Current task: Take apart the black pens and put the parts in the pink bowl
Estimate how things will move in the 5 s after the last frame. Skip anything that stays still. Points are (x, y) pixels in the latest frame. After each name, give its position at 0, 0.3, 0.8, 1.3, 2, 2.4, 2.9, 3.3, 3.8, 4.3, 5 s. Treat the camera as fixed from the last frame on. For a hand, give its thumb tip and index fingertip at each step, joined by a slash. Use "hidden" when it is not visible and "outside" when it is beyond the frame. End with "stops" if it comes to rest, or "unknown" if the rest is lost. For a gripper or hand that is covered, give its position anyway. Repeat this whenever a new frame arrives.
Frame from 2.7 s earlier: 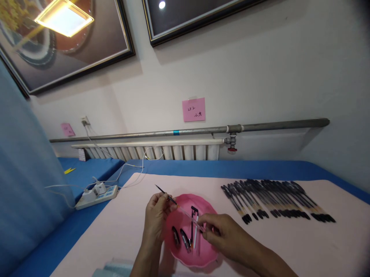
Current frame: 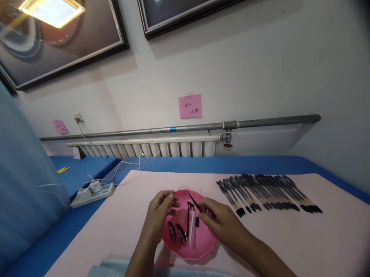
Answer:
clear pen barrel: (198, 205) (203, 196) (205, 195) (205, 195) (202, 202) (193, 209) (192, 211) (192, 212) (195, 208) (203, 198) (192, 213)
black ink refill: (193, 199) (200, 189) (201, 187) (202, 187) (197, 194) (187, 202) hidden hidden hidden hidden hidden
black rubber pen grip: (191, 205) (191, 205) (191, 205) (192, 208) (178, 190) (177, 194) (179, 196) (184, 199) (189, 199) (199, 189) (185, 204)
left hand: (173, 194)/(175, 194) (181, 207)/(184, 207) (190, 206)/(193, 211) (189, 209)/(192, 209) (180, 194)/(179, 189) (176, 194)/(174, 192) (180, 195)/(177, 194) (184, 198)/(182, 197) (189, 200)/(188, 198) unknown
right hand: (200, 212)/(197, 214) (205, 204)/(203, 205) (208, 204)/(205, 203) (208, 204)/(206, 204) (206, 209)/(201, 209) (201, 218)/(196, 220) (201, 219)/(197, 222) (196, 220)/(199, 226) (200, 213)/(198, 206) (204, 204)/(201, 200) (195, 218)/(190, 218)

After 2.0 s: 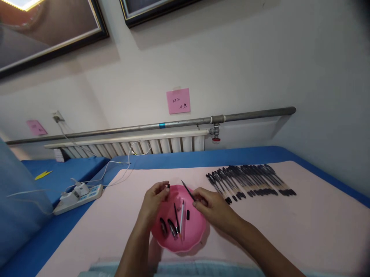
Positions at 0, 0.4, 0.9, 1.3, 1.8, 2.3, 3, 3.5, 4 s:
clear pen barrel: (191, 195) (182, 203) (182, 205) (182, 206) (185, 201) (192, 192) (182, 207) (181, 206) (182, 203)
black ink refill: (187, 189) (177, 197) hidden hidden hidden hidden hidden hidden hidden
black rubber pen grip: (168, 185) (166, 190) (167, 192) (173, 194) (177, 193) (187, 184) (174, 199) (174, 198) (173, 197)
left hand: (170, 189)/(169, 185) (166, 190)/(164, 188) (169, 191)/(167, 190) (174, 193)/(172, 192) (178, 194)/(178, 193) unknown
right hand: (195, 202)/(191, 202) (190, 211)/(186, 214) (191, 212)/(187, 215) (186, 213)/(188, 219) (190, 206)/(187, 200) (194, 197)/(191, 194) (184, 211)/(180, 212) (186, 210)/(183, 211) (184, 205)/(181, 209)

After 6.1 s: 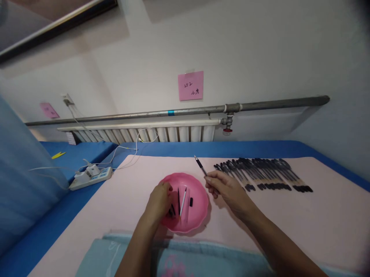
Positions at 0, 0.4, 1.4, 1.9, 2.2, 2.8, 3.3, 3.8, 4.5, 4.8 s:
clear pen barrel: (205, 172) (206, 173) (216, 172) (221, 172) (218, 174) (213, 177) (189, 199) (188, 195) (219, 178) (221, 176)
black rubber pen grip: (199, 164) (200, 163) hidden hidden hidden (213, 165) (182, 193) hidden hidden hidden
silver pen tip: (196, 158) (197, 157) hidden hidden hidden (215, 159) (178, 187) hidden hidden hidden
black pen cap: (173, 210) (173, 210) hidden hidden (177, 186) (175, 183) (171, 178) (177, 180) (215, 172) (216, 169)
left hand: (172, 194)/(174, 193) (169, 198)/(175, 198) (171, 197)/(174, 198) (184, 197)/(182, 197) (174, 183)/(175, 182) (172, 180)/(173, 178) (170, 176)/(168, 171) (178, 177)/(172, 171) (172, 178)/(170, 173) (168, 180)/(168, 177)

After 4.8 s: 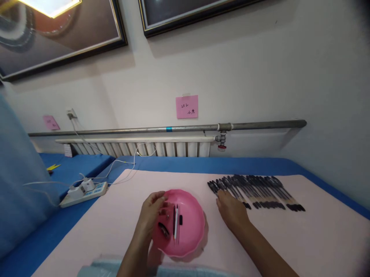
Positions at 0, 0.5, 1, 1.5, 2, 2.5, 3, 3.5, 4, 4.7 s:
black ink refill: (174, 221) (175, 213) (175, 203) (205, 200) (207, 199) (221, 185) (221, 185) (223, 185) (172, 179) (169, 180)
clear pen barrel: (178, 225) (178, 225) (178, 225) (178, 225) (182, 211) (194, 202) (199, 204) (198, 206) (172, 191) (169, 191)
left hand: (164, 196)/(164, 193) (172, 217)/(173, 216) (171, 207)/(172, 212) (173, 206)/(175, 206) (178, 218)/(175, 219) (189, 214)/(190, 215) (192, 217)/(194, 219) (188, 214)/(191, 215) (173, 194)/(171, 193) (170, 196)/(167, 194)
right hand: (221, 198)/(218, 200) (213, 199)/(214, 205) (205, 201)/(206, 207) (200, 195)/(201, 203) (200, 196)/(203, 202) (221, 181)/(225, 185) (221, 181)/(224, 184) (218, 182)/(219, 186) (199, 200)/(196, 203) (188, 221)/(181, 221)

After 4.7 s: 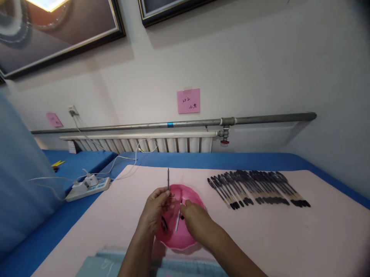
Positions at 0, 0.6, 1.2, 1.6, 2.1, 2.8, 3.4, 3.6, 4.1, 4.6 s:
black ink refill: (168, 175) (188, 186) hidden hidden hidden hidden hidden hidden hidden hidden
clear pen barrel: (168, 187) (185, 196) (190, 197) (190, 196) (186, 195) (172, 206) (174, 193) (176, 194) (190, 198) (189, 198)
black rubber pen grip: (182, 216) (201, 177) (199, 180) (195, 184) (190, 186) (178, 201) (172, 184) (174, 184) (192, 191) (191, 191)
silver pen tip: hidden hidden hidden hidden hidden hidden (181, 198) (185, 194) (195, 183) (193, 183)
left hand: (171, 191)/(168, 189) (185, 201)/(184, 200) (191, 204)/(190, 202) (190, 197)/(192, 201) (186, 192)/(187, 199) (174, 209)/(172, 211) (182, 192)/(176, 200) (182, 192)/(177, 202) (191, 194)/(196, 201) (190, 193)/(196, 202)
right hand: (189, 216)/(182, 216) (202, 177)/(200, 174) (198, 181)/(198, 176) (194, 185)/(196, 188) (188, 191)/(187, 192) (194, 187)/(191, 188) (186, 200)/(179, 199) (186, 199)/(180, 201) (197, 179)/(194, 181) (194, 182)/(192, 184)

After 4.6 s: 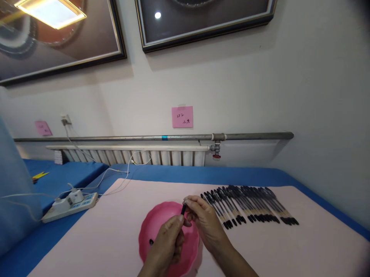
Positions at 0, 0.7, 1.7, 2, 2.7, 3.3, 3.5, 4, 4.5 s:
clear pen barrel: (181, 218) (181, 217) (182, 220) (181, 220) (178, 216) (177, 217) (177, 215) (186, 215) (178, 225)
black rubber pen grip: (183, 209) (183, 209) (185, 213) (183, 213) (181, 209) (181, 212) (179, 207) (189, 197) (174, 210)
silver pen tip: (186, 200) (186, 201) (188, 204) (187, 204) (183, 202) (185, 205) (182, 201) (191, 190) (172, 203)
black pen cap: (151, 242) (151, 242) (151, 242) (151, 242) hidden hidden hidden hidden (158, 212)
left hand: (182, 212)/(188, 222) (182, 211)/(187, 224) (185, 214)/(188, 225) (183, 213)/(186, 225) (180, 211)/(183, 224) (178, 220)/(180, 222) (178, 216)/(181, 226) (163, 240)/(156, 243) (161, 213)/(159, 207)
right hand: (186, 199)/(184, 201) (185, 202)/(182, 202) (184, 202)/(187, 212) (183, 203)/(184, 210) (184, 205)/(180, 204) (185, 205)/(186, 210) (178, 210)/(177, 216) (187, 199)/(188, 207) (174, 214)/(170, 216)

